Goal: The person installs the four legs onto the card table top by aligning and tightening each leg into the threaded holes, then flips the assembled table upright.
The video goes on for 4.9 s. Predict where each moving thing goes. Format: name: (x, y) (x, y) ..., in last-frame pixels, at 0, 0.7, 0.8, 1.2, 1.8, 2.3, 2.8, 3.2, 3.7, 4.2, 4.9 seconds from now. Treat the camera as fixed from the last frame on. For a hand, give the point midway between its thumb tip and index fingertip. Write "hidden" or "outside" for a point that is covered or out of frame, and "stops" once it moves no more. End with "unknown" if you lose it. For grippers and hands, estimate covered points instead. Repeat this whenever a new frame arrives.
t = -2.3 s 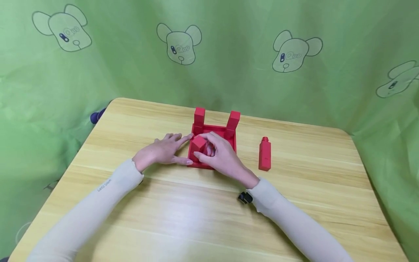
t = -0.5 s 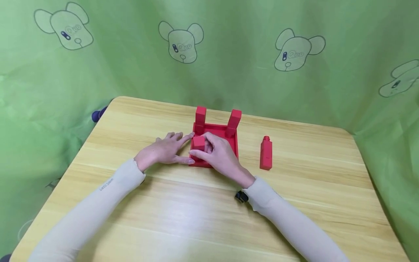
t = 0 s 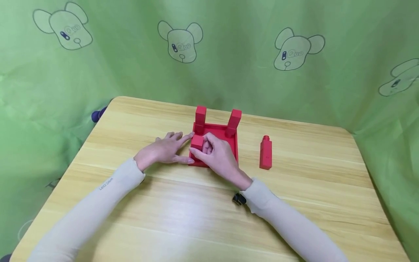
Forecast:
red threaded table leg: (266, 153) (266, 153) (266, 153) (266, 153) (267, 150) (268, 149) (273, 150) (275, 149) (261, 147) (244, 147) (240, 147)
right hand: (208, 149) (255, 142) (263, 143) (277, 148) (279, 159) (285, 156) (291, 149) (292, 145) (277, 141) (262, 140) (254, 141)

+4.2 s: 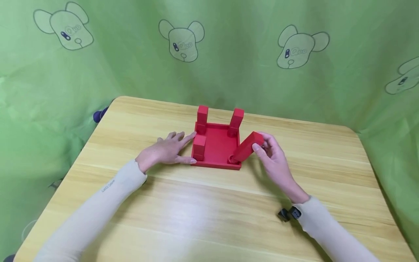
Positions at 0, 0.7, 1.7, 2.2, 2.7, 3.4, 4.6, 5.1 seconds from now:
red threaded table leg: (247, 148) (242, 147) (241, 148) stops
right hand: (264, 140) (257, 140) (254, 144) (251, 149) (249, 150) (248, 152) (251, 153) (247, 152)

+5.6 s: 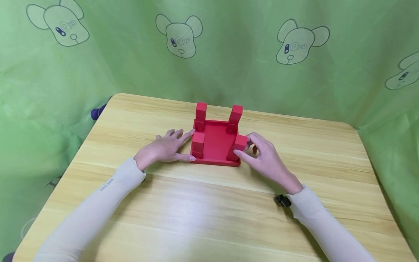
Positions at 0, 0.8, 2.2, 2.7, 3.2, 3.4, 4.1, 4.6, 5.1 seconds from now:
red square table top: (216, 143) (216, 143) (216, 143) (216, 143) (216, 143) (216, 143) (217, 145) (217, 130) (223, 118)
red threaded table leg: (198, 145) (198, 145) (198, 145) (198, 145) (198, 145) (198, 145) (198, 148) (194, 147) (200, 162)
red threaded table leg: (238, 147) (238, 147) (237, 148) (236, 148) (236, 148) (236, 148) (237, 150) (237, 151) (238, 156)
right hand: (249, 150) (249, 150) (249, 156) (249, 156) (255, 149) (253, 139) (248, 139) (249, 130) (261, 126)

